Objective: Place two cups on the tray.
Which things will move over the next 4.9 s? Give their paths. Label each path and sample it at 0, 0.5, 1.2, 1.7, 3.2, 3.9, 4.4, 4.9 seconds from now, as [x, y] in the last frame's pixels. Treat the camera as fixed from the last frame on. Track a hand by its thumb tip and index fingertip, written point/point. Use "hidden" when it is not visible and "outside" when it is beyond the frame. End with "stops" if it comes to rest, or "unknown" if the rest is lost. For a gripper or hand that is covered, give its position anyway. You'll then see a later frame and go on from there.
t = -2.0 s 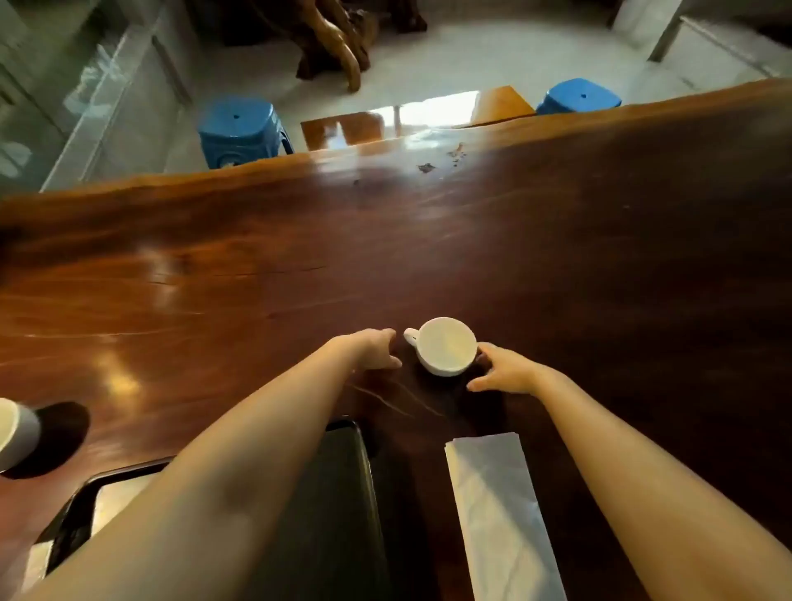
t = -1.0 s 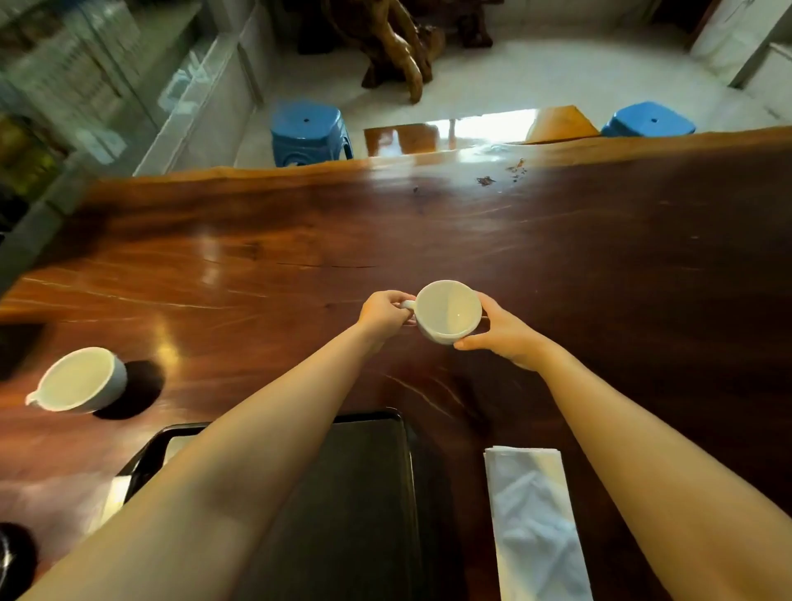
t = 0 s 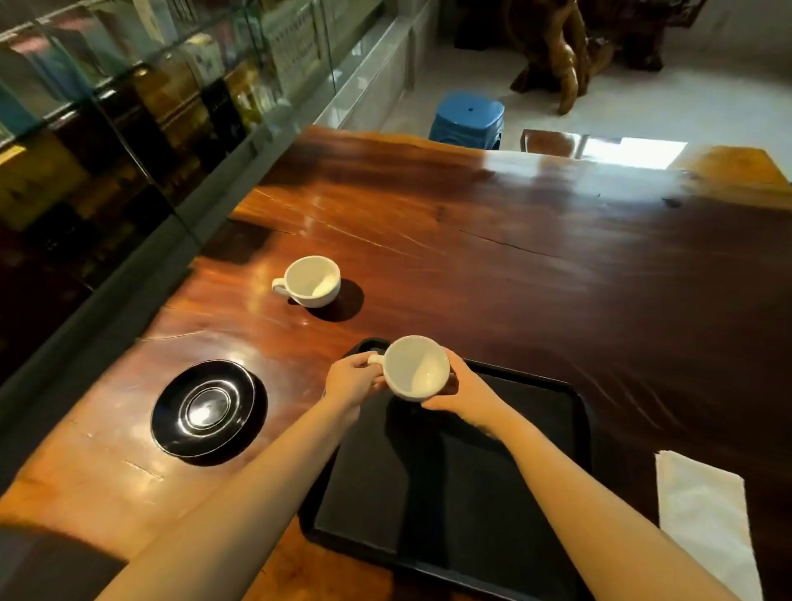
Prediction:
white cup with handle: [312, 281] [312, 281] [312, 281] [312, 281] [388, 273] [521, 384] [539, 408] [539, 407]
left hand: [386, 369]/[387, 360] [374, 373]/[386, 367] [330, 342]/[339, 346] [267, 320]/[274, 323] [352, 288]/[365, 266] [492, 402]/[504, 374] [512, 427]/[515, 389] [484, 410]/[471, 411]
right hand: [422, 406]/[427, 348] [410, 408]/[420, 352] [431, 391]/[433, 339] [373, 339]/[374, 308] [389, 303]/[400, 257] [529, 429]/[538, 373] [555, 450]/[558, 393] [581, 441]/[570, 414]

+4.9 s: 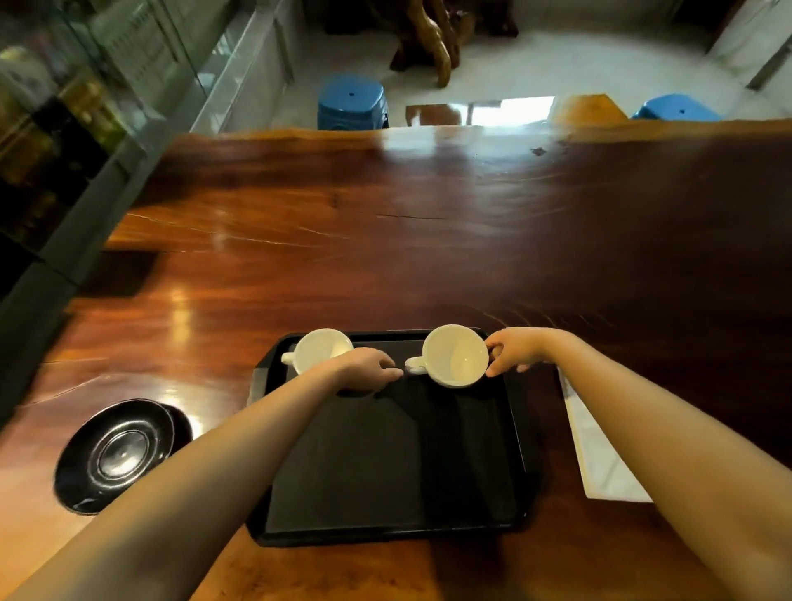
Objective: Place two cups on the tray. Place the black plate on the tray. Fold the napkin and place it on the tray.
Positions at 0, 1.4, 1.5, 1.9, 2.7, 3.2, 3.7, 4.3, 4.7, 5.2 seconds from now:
black plate: [116, 455] [116, 455] [116, 455] [105, 459] [140, 439] [305, 437] [440, 452] [447, 456] stops
left hand: [401, 370]/[393, 376] outside outside/[2, 559] [35, 485]/[46, 498] [93, 457]/[93, 453] [258, 444]/[257, 438] [400, 468]/[399, 467] [406, 454]/[393, 468] [489, 425]/[467, 429] [603, 432]/[590, 405]
right hand: [490, 373]/[480, 353] [143, 481]/[170, 463] [144, 471]/[176, 458] [162, 432]/[164, 435] [195, 423]/[189, 416] [354, 431]/[346, 420] [493, 442]/[475, 427] [493, 445]/[489, 414] [573, 424]/[567, 415] [615, 415]/[603, 386]

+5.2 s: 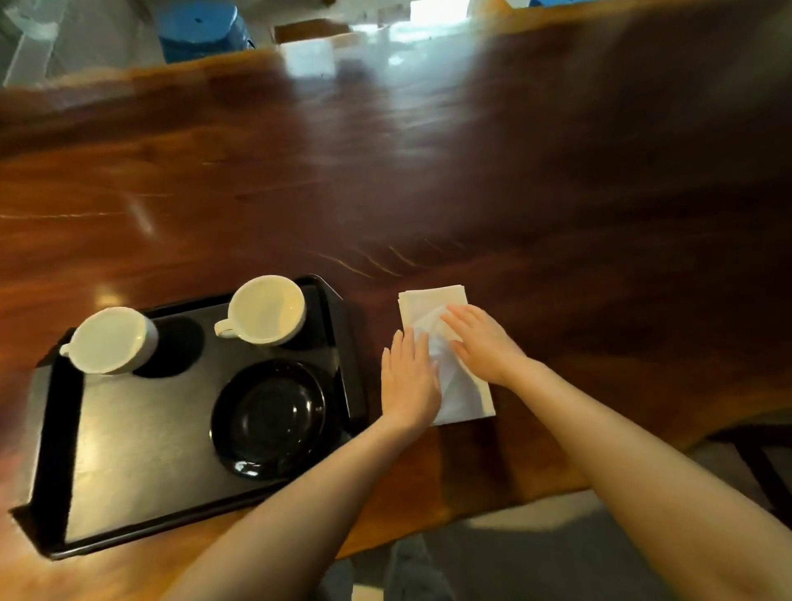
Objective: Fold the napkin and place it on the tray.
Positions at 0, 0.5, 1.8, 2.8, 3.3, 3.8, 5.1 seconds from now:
white napkin: [445, 354] [445, 354] [450, 305] [445, 338] stops
left hand: [432, 359]/[425, 334] [437, 343]/[426, 311] [427, 255]/[429, 246] [428, 373]/[427, 358] [429, 376]/[426, 360] [426, 377]/[425, 362] [443, 340]/[431, 309]
right hand: [450, 339]/[442, 311] [455, 328]/[458, 297] [471, 253]/[467, 254] [473, 364]/[467, 350] [470, 369]/[468, 361] [474, 370]/[476, 369] [447, 333]/[445, 305]

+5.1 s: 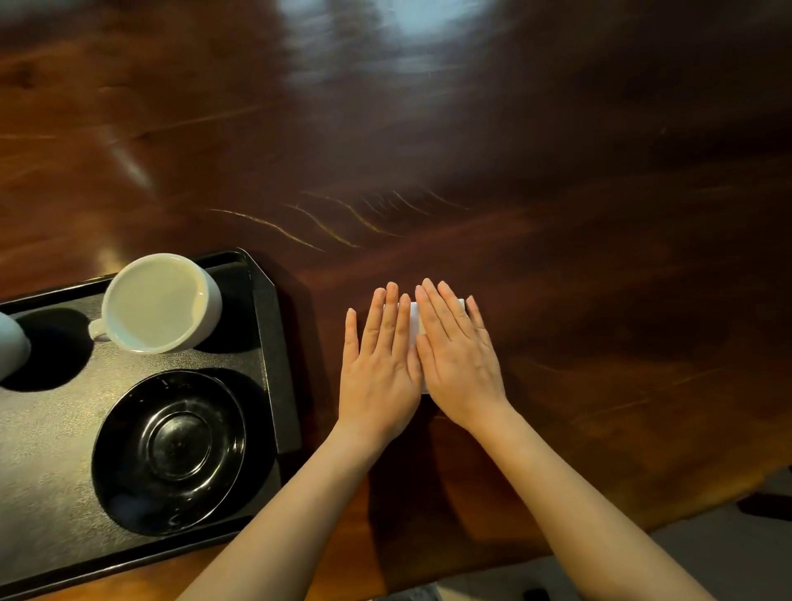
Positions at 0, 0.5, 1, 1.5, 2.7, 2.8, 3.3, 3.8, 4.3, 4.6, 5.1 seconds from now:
white napkin: [416, 337] [421, 350] [425, 354] [421, 355] [418, 393] [417, 396] [394, 419] [390, 342] [369, 332] [349, 360] [97, 427]
left hand: [414, 340]/[401, 295] [406, 343]/[396, 298] [415, 325]/[400, 281] [416, 339]/[399, 314] [401, 350]/[408, 321] [405, 351]/[410, 321] [398, 376]/[410, 350] [387, 395]/[410, 364] [270, 280]/[348, 275] [296, 313]/[319, 292] [52, 365]/[95, 354]
right hand: [421, 330]/[421, 288] [430, 358]/[439, 303] [429, 365]/[438, 307] [429, 363]/[444, 309] [469, 351]/[460, 313] [467, 349]/[461, 325] [458, 373]/[468, 375] [430, 320]/[387, 356] [412, 321]/[398, 302] [412, 265]/[402, 283] [162, 291]/[162, 351]

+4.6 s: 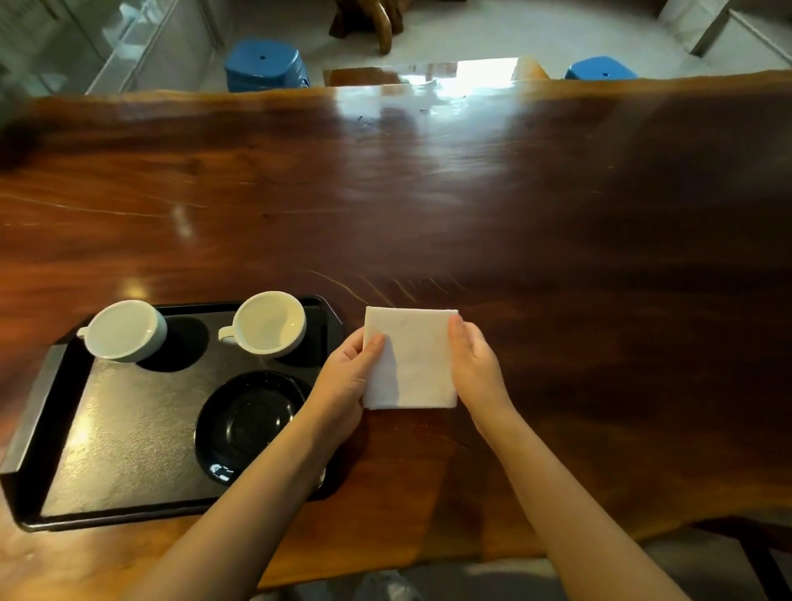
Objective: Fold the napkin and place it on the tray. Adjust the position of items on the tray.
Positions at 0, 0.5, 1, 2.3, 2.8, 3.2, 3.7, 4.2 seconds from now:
white napkin: [411, 358] [283, 367] [73, 421] [85, 445] [98, 444] stops
left hand: [385, 330]/[394, 323] [251, 336]/[272, 335] [26, 393]/[61, 388] [57, 453]/[52, 407] [69, 473]/[72, 429] [83, 459]/[88, 414] [189, 427]/[210, 412] [218, 357]/[227, 332]
right hand: [449, 315]/[440, 326] [321, 307]/[313, 337] [138, 378]/[127, 404] [144, 433]/[173, 412] [127, 460]/[158, 413] [191, 434]/[215, 401] [299, 434]/[316, 401] [274, 356]/[307, 313]

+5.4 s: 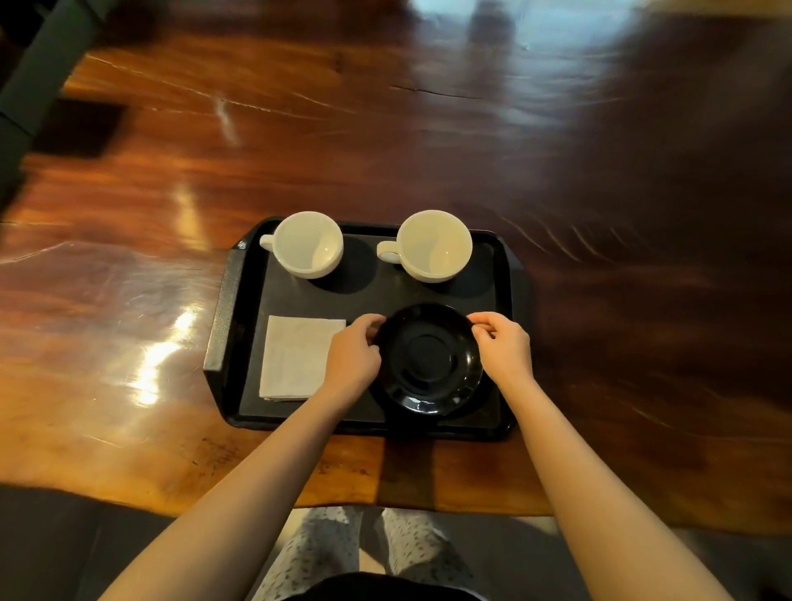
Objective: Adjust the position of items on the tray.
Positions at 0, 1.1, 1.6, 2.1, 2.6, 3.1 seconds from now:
black plate: [427, 358] [408, 346] [408, 346] [408, 346] [408, 346] [421, 355]
left hand: [372, 343]/[381, 314] [263, 249]/[264, 229] [269, 251]/[262, 225] [274, 366]/[274, 324] [362, 380]/[360, 332] [384, 382]/[380, 340]
right hand: [479, 326]/[467, 317] [316, 276]/[341, 245] [325, 276]/[355, 243] [314, 379]/[338, 326] [433, 369]/[477, 333] [452, 372]/[483, 345]

